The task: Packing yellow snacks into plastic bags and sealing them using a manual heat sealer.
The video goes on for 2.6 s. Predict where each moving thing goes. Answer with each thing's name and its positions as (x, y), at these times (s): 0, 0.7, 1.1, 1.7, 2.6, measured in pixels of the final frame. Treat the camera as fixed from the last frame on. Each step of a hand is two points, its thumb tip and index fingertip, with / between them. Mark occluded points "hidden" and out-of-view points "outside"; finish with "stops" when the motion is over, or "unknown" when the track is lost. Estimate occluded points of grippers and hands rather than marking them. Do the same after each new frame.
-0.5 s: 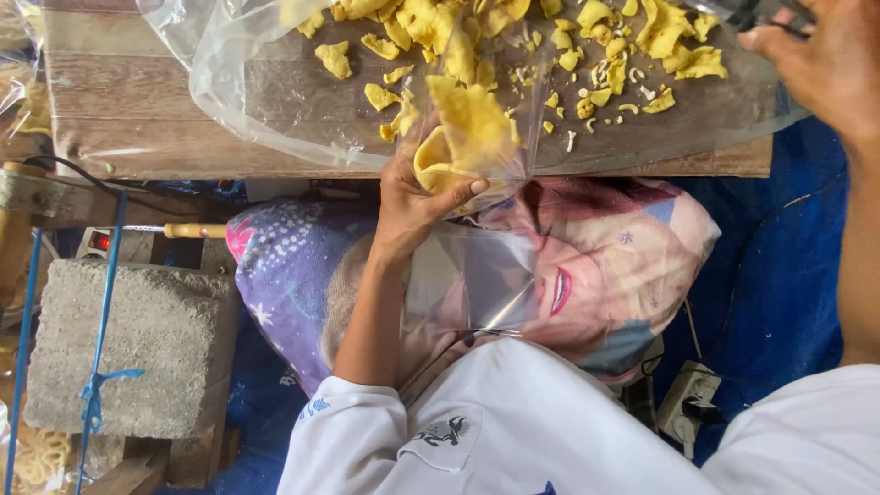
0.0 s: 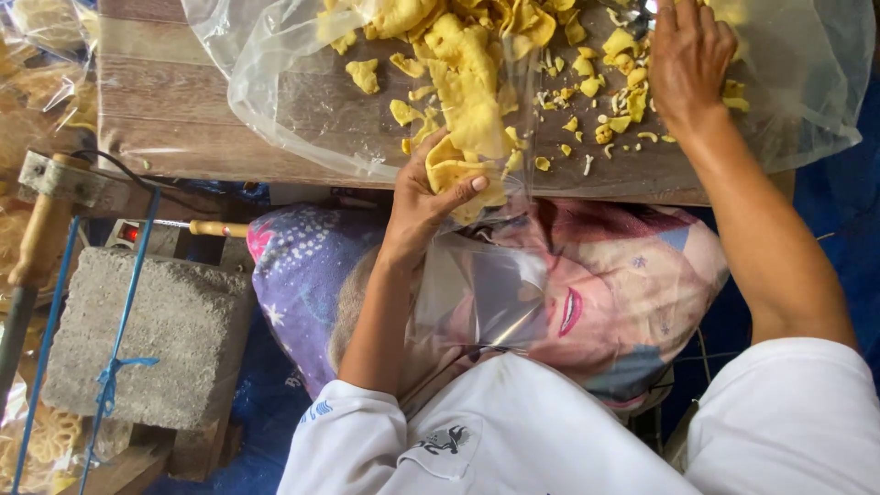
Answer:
small clear plastic bag of yellow snacks: (474, 144) (502, 167) (491, 161) (475, 167) (462, 220)
metal tongs with black wrapping: (643, 14) (693, 118) (660, 61) (633, 67) (590, 78)
large yellow snack chip: hidden (551, 128) (498, 136) hidden hidden
left hand: (481, 187)/(456, 131) (501, 214)/(479, 139) (492, 217)/(480, 151) (463, 190)/(451, 143) (370, 168)/(379, 170)
right hand: (665, 25)/outside (735, 145)/(700, 94) (703, 102)/(671, 35) (553, 102)/(526, 96) (519, 140)/(517, 154)

